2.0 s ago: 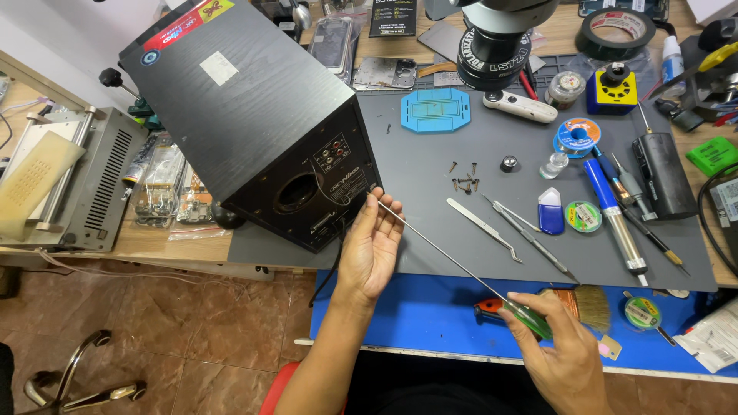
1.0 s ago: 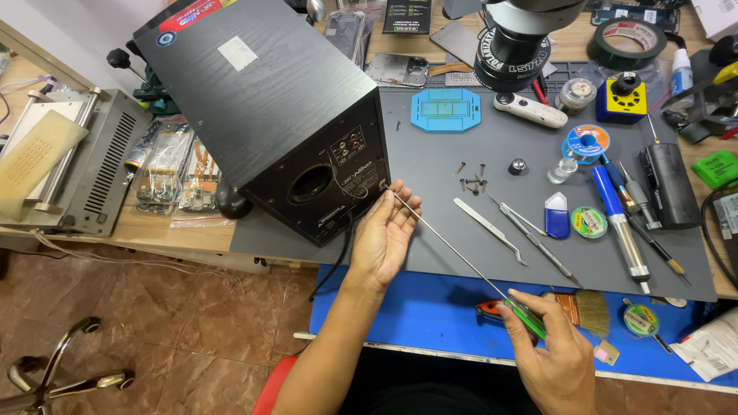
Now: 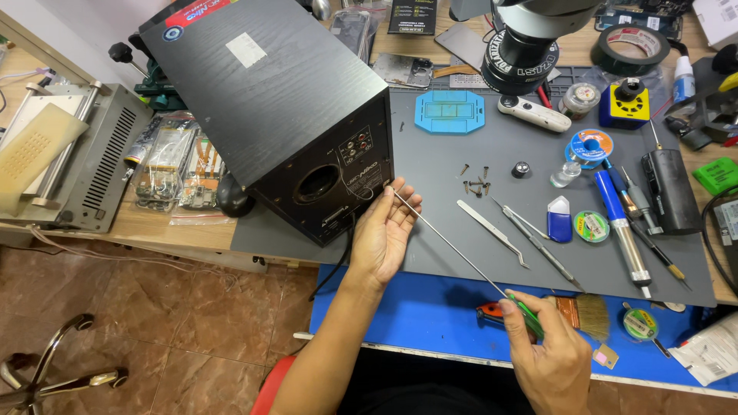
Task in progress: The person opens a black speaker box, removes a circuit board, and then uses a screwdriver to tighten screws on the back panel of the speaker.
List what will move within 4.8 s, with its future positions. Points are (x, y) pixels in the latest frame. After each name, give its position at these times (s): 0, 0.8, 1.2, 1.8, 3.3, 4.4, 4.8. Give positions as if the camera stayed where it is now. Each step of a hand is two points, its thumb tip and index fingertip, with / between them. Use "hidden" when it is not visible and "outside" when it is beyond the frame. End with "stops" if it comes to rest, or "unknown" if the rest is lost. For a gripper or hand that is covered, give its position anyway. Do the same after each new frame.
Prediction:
long green-handled screwdriver: (473, 266) (470, 269) (468, 268) (475, 260) (543, 275) (574, 283) (530, 254)
small black screw: hidden hidden hidden hidden (429, 204) (443, 216) (409, 151)
left hand: (390, 197)/(404, 189) (412, 211)/(419, 205) (410, 210)/(419, 202) (457, 229)/(460, 200) (426, 215)/(437, 205) (439, 221)/(448, 198) (400, 160)/(421, 146)
right hand: (507, 314)/(514, 301) (508, 315)/(510, 310) (521, 320)/(513, 317) (509, 312)/(522, 296) (599, 306)/(597, 306) (632, 322)/(639, 310) (582, 313)/(604, 299)

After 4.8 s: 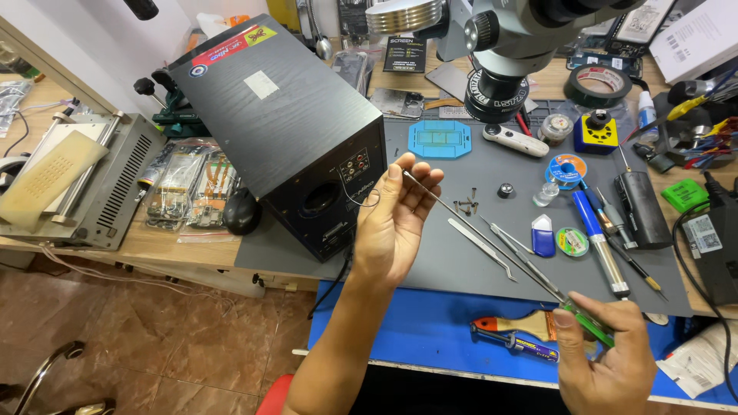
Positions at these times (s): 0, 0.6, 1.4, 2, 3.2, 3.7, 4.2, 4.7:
long green-handled screwdriver: (512, 262) (487, 245) (482, 244) (487, 252) (565, 268) (569, 273) (553, 275) (544, 276)
small black screw: (402, 171) (379, 148) (381, 148) (378, 151) hidden hidden hidden hidden
small black screw: hidden hidden hidden hidden (445, 202) (433, 193) (426, 194) (416, 191)
left hand: (395, 178)/(413, 167) (382, 163)/(393, 154) (411, 184)/(426, 175) (414, 198)/(427, 186) (450, 206)/(448, 198) (437, 199)/(437, 195) (431, 196)/(436, 189) (420, 194)/(427, 190)
right hand: (562, 317)/(582, 304) (537, 303)/(559, 292) (576, 319)/(560, 309) (534, 342)/(573, 307) (615, 307)/(620, 298) (624, 315)/(630, 306) (608, 317)/(615, 305) (603, 317)/(605, 308)

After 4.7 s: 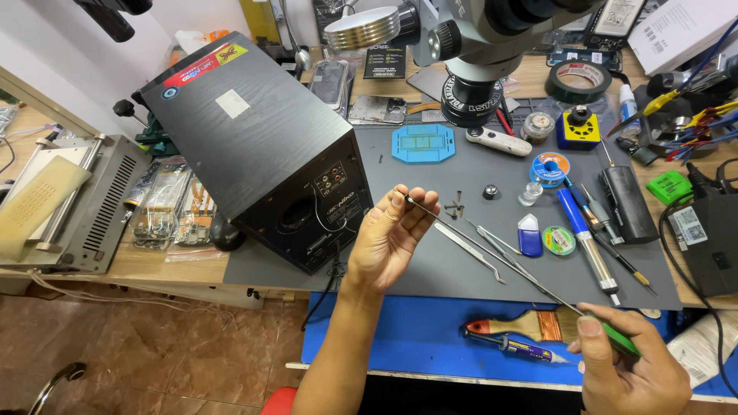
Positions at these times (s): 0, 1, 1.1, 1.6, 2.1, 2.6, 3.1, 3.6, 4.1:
long green-handled screwdriver: (527, 280) (457, 257) (457, 257) (456, 257) (455, 268) (458, 267) (460, 270) (483, 270) (541, 295)
small black screw: (405, 196) (342, 157) (343, 156) (343, 156) (342, 159) (341, 155) (334, 156) (325, 157) (325, 157)
left hand: (400, 204)/(407, 198) (333, 179)/(345, 167) (333, 177)/(345, 166) (330, 176)/(339, 167) (367, 211)/(389, 192) (369, 207)/(380, 197) (350, 204)/(387, 186) (448, 208)/(450, 214) (442, 231)/(455, 225)
right hand: (587, 319)/(590, 309) (513, 317)/(535, 302) (515, 315)/(537, 301) (515, 316)/(539, 300) (516, 321)/(527, 301) (536, 385)/(539, 338) (536, 362)/(545, 327) (553, 351)/(554, 315) (597, 352)/(598, 333)

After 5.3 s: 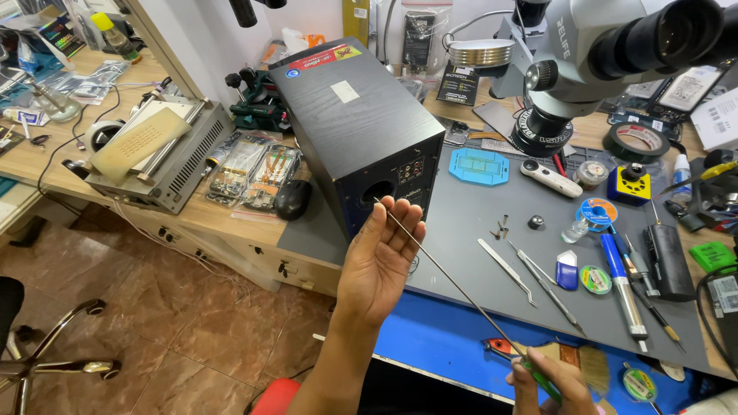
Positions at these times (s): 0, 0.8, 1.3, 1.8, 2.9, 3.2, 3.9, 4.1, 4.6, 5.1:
long green-handled screwdriver: (470, 301) (462, 285) (463, 284) (474, 308) (547, 321) (643, 305) (630, 319) (638, 334) (595, 376) (467, 317)
small black screw: (376, 199) (371, 176) (377, 176) (384, 190) hidden hidden hidden hidden hidden hidden
small black screw: hidden hidden hidden hidden hidden hidden (507, 213) (508, 223) (470, 242) (371, 200)
left hand: (376, 217)/(392, 208) (368, 192)/(382, 184) (362, 193)/(390, 181) (407, 233)/(424, 230) (490, 242)/(499, 236) (494, 243)/(497, 240) (503, 216)/(503, 213) (503, 227)/(506, 225) (469, 250)/(471, 249) (369, 219)/(387, 210)
right hand: (522, 366)/(536, 354) (511, 358)/(523, 338) (509, 358)/(520, 334) (575, 407)/outside outside/(645, 396) (731, 386)/outside (733, 390)/(737, 394) outside outside outside/(562, 408)

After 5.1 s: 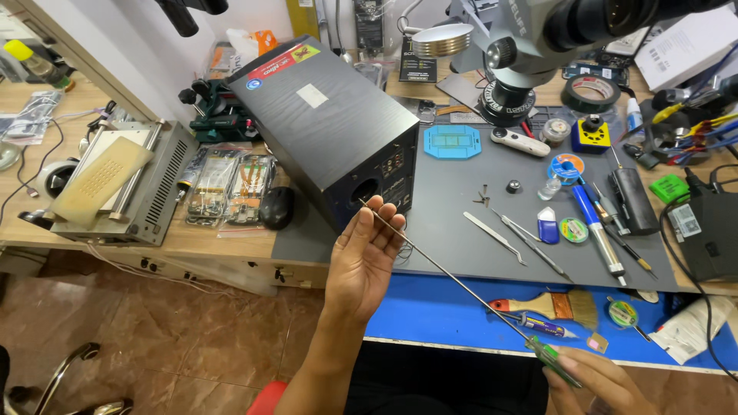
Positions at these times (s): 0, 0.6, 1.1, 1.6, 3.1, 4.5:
long green-handled screwdriver: (474, 295) (446, 294) (437, 305) (425, 305) (405, 307) (360, 307)
small black screw: (362, 202) (344, 209) (350, 207) (346, 205) hidden hidden
small black screw: hidden hidden hidden hidden (485, 200) (344, 229)
left hand: (365, 221)/(380, 208) (346, 225)/(360, 214) (367, 244)/(386, 227) (367, 240)/(381, 232) (407, 289)/(420, 293) (349, 283)/(361, 280)
right hand: (547, 382)/(570, 358) (524, 394)/(532, 354) (515, 382)/(502, 367) (491, 394)/(494, 376) (488, 208)/(492, 203) (349, 238)/(350, 237)

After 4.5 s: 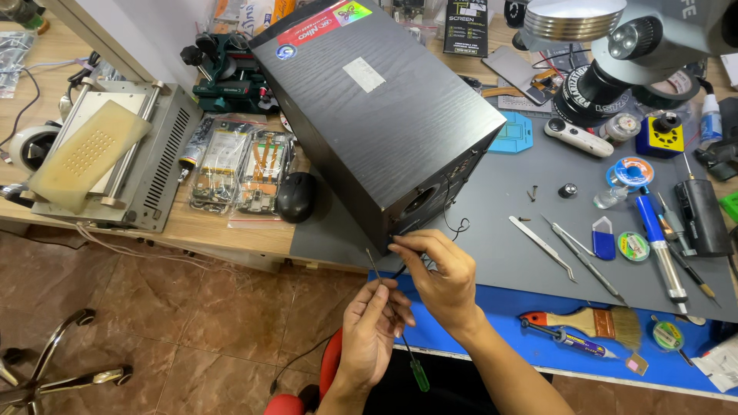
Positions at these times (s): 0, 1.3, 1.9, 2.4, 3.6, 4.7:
long green-handled screwdriver: (398, 323) (470, 333) (467, 333) (467, 332) (466, 339) (434, 341)
left hand: (386, 294)/(398, 290) (432, 295)/(449, 289) (433, 293)/(447, 284) (432, 291)/(448, 285) (437, 297)/(445, 292) (408, 311)/(419, 309)
right hand: (397, 251)/(399, 251) (504, 391)/(504, 375) (495, 393)/(497, 378) (495, 391)/(500, 377) outside (524, 220)/(529, 220)

